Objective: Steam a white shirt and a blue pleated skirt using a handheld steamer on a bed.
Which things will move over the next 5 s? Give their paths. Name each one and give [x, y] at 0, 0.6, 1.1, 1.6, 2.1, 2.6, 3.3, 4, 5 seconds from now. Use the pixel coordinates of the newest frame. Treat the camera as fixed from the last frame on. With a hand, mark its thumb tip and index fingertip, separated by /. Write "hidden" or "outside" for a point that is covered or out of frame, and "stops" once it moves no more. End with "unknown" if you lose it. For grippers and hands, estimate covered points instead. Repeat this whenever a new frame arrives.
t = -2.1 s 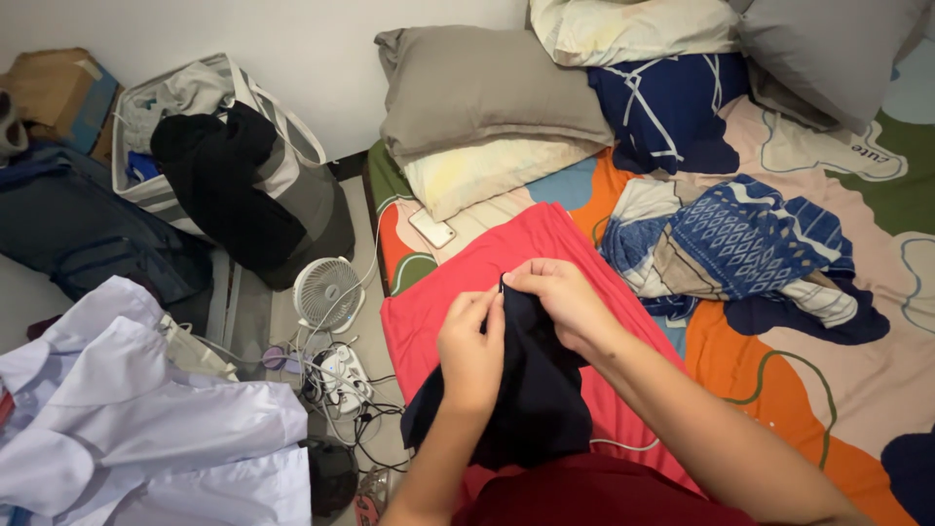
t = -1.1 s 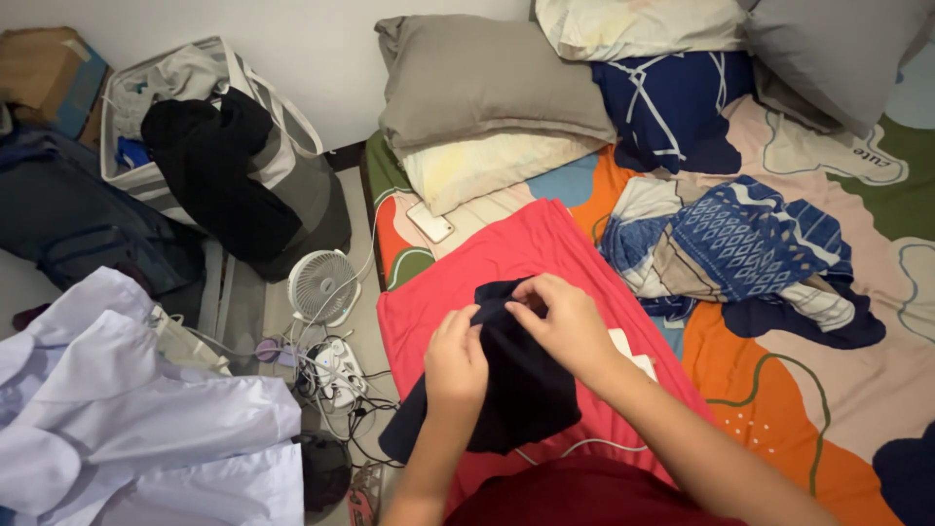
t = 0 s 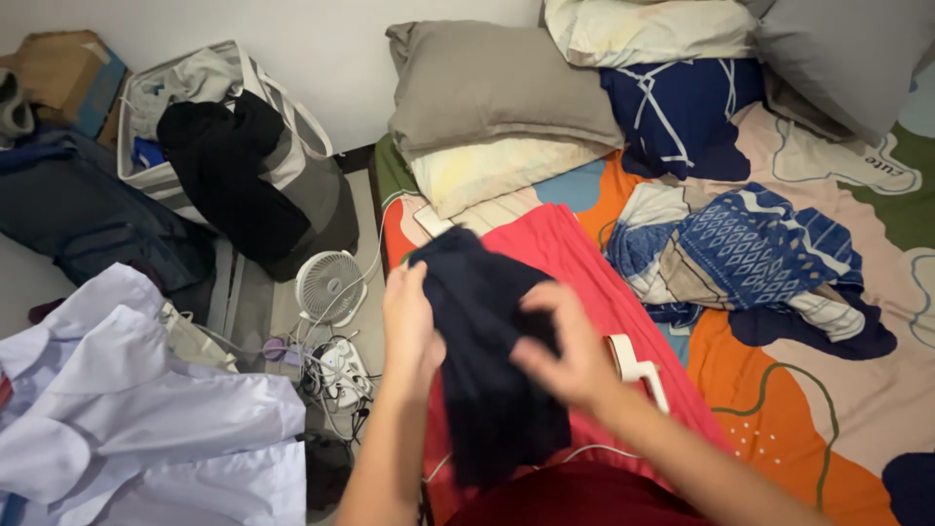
navy blue pleated skirt: [491, 358] [534, 312] [557, 299] [480, 366] [629, 327] [629, 300] [535, 253] [522, 332] [516, 281]
white handheld steamer: [630, 361] [630, 361] [630, 361] [630, 361] [630, 361] [630, 361] [630, 361] hidden [645, 292]
left hand: [420, 263]/[429, 255] [475, 321]/[437, 280] [416, 278]/[414, 265] [530, 289]/[529, 267] [539, 342]/[527, 310] [505, 314]/[488, 293] [449, 250]/[423, 241] [458, 269]/[446, 257] [517, 301]/[493, 282]
right hand: [520, 343]/[531, 296] [593, 198]/[572, 195] [734, 177]/[726, 159] [540, 304]/[508, 228] [561, 258]/[591, 247] [697, 232]/[723, 200] [650, 219]/[662, 194] [545, 262]/[543, 244] [684, 301]/[688, 313]

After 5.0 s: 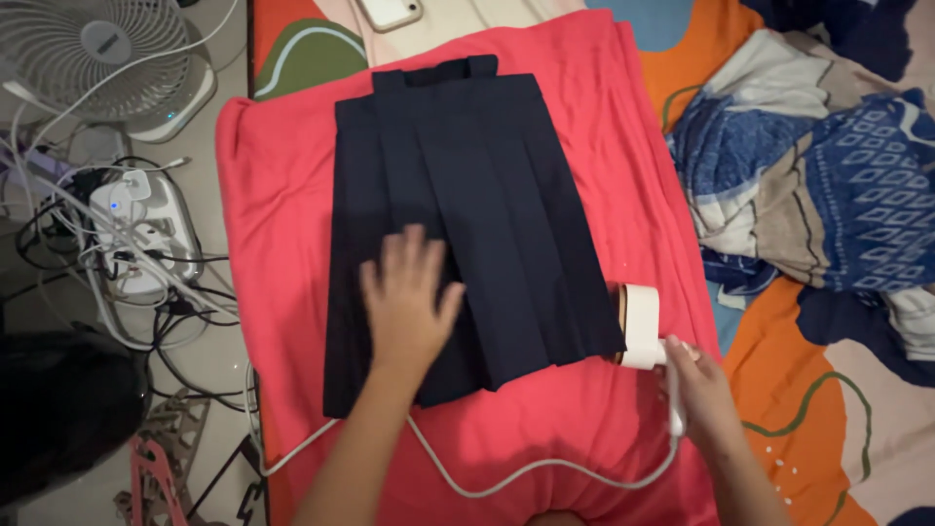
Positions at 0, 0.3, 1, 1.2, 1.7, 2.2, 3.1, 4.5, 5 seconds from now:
white handheld steamer: [643, 332] [630, 272] [467, 238] [456, 190] [461, 180] [485, 263] [477, 339] [463, 255] [450, 244]
left hand: [448, 284]/[416, 241] [471, 298]/[452, 246] [478, 315]/[430, 251] [471, 317]/[430, 249] [466, 318]/[426, 250] [445, 168]/[441, 130] [439, 164]/[439, 131] [433, 159]/[417, 116] [423, 153]/[411, 116]
right hand: [674, 341]/[665, 347] [652, 316]/[668, 297] [477, 254]/[497, 231] [472, 221]/[493, 204] [475, 208]/[496, 191] [499, 298]/[518, 268] [484, 369]/[504, 333] [472, 302]/[498, 276] [461, 287]/[484, 261]

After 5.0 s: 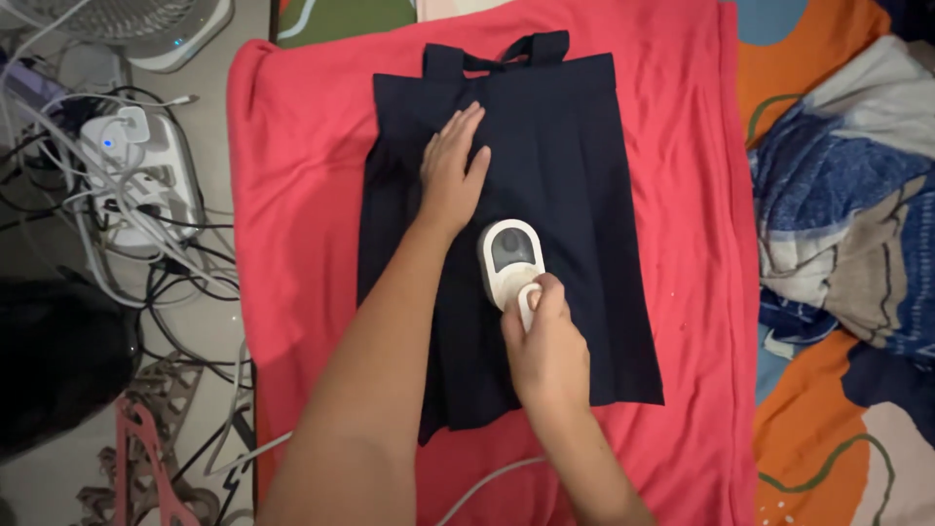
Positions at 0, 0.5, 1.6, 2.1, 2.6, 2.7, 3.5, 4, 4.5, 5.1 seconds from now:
navy blue pleated skirt: [504, 216] [483, 259] [493, 228] [489, 233] [491, 234] [491, 232] [494, 227] [482, 236] [470, 218] [470, 218]
white handheld steamer: [513, 267] [508, 224] [538, 127] [539, 201] [540, 168] [542, 229] [541, 215] [498, 193] [522, 249] [545, 211]
left hand: [487, 152]/[481, 109] [473, 109]/[467, 80] [494, 127]/[451, 75] [493, 127]/[450, 72] [491, 128]/[449, 74] [490, 131]/[446, 75] [489, 116]/[448, 62] [468, 121]/[461, 77] [481, 144]/[461, 88] [505, 277]/[491, 231]
right hand: [516, 315]/[544, 290] [507, 262]/[536, 237] [540, 161]/[569, 145] [538, 236]/[570, 211] [537, 201]/[568, 183] [539, 252]/[572, 227] [536, 258]/[565, 234] [500, 243]/[526, 220] [518, 302]/[550, 273] [543, 259]/[577, 234]

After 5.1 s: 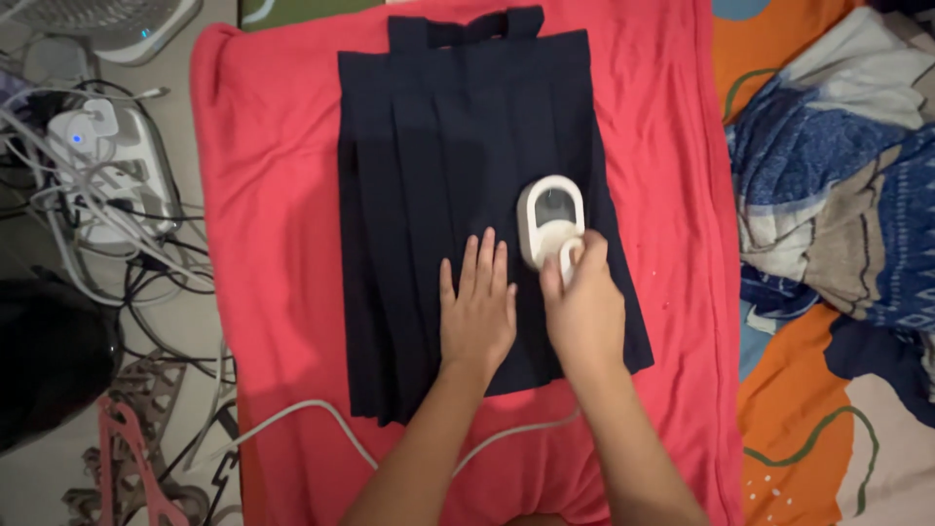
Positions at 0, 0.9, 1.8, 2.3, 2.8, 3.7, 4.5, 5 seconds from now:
white handheld steamer: [552, 225] [579, 218] [596, 258] [589, 369] [448, 249] [374, 187] [421, 303] [407, 362]
left hand: [512, 289]/[497, 245] [516, 266]/[507, 251] [520, 263]/[511, 234] [444, 301]/[416, 253] [403, 357]/[365, 317] [391, 366]/[366, 326] [382, 368]/[360, 330] [383, 406]/[372, 392]
right hand: [551, 272]/[584, 247] [577, 252]/[609, 232] [600, 296]/[631, 284] [597, 425]/[631, 395] [465, 283]/[487, 253] [387, 222]/[411, 199] [433, 328]/[453, 292] [422, 384]/[442, 346]

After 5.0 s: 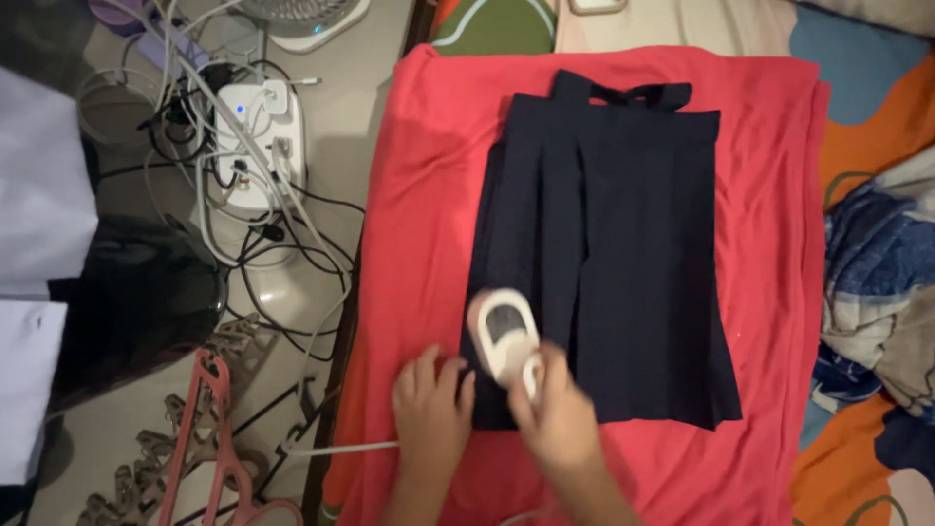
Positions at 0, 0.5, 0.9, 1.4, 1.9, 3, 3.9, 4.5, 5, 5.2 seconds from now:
navy blue pleated skirt: [602, 260] [602, 260] [590, 252] [607, 261] [620, 265] [616, 232] [616, 232] [616, 232] [616, 243] [611, 258]
white handheld steamer: [505, 339] [495, 395] [598, 352] [556, 327] [540, 384] [566, 141] [514, 164] [559, 210] [517, 198] [513, 243]
left hand: [468, 376]/[459, 361] [404, 329]/[402, 322] [490, 294]/[449, 270] [498, 264]/[464, 241] [491, 263]/[478, 253] [526, 316]/[492, 272] [527, 322]/[492, 277] [516, 316]/[491, 273] [474, 335]/[460, 334] [464, 337]/[460, 338]
right hand: [517, 363]/[541, 332] [506, 442]/[530, 400] [604, 398]/[635, 371] [563, 351]/[592, 325] [548, 418]/[571, 387] [567, 176]/[594, 159] [523, 186]/[552, 167] [566, 227]/[593, 206] [524, 239]/[550, 215] [520, 273]/[547, 247]

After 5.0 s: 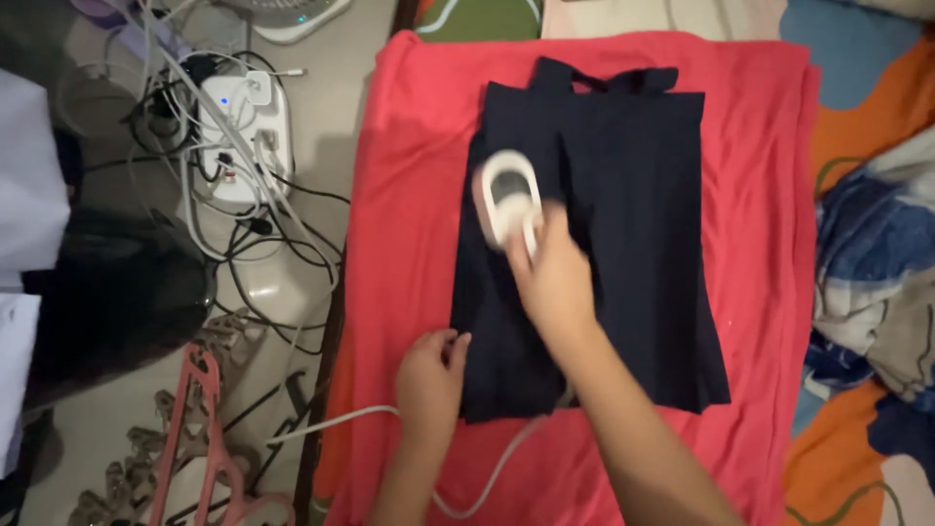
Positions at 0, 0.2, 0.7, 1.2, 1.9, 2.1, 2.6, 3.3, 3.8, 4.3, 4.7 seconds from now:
navy blue pleated skirt: [599, 248] [597, 262] [594, 272] [623, 252] [597, 239] [602, 243] [586, 250] stops
white handheld steamer: [508, 200] [504, 245] [500, 281] [767, 361] [620, 261] [598, 409] [621, 307] [581, 146] [592, 127] [664, 173] [705, 241]
left hand: [466, 335]/[452, 334] [456, 337]/[453, 337] [447, 334]/[453, 333] [602, 246]/[568, 243] [558, 357]/[549, 352] [574, 342]/[552, 340] [545, 367]/[532, 334] [553, 366]/[552, 319] [553, 366]/[546, 320] [554, 363]/[547, 317] [559, 357]/[551, 312]
right hand: [515, 241]/[542, 217] [511, 275]/[537, 249] [508, 311]/[532, 289] [760, 409]/[796, 397] [625, 298]/[653, 276] [608, 451]/[636, 422] [624, 341]/[659, 319] [581, 181]/[612, 161] [583, 164]/[614, 149] [665, 201]/[699, 189] [700, 274]/[736, 265]

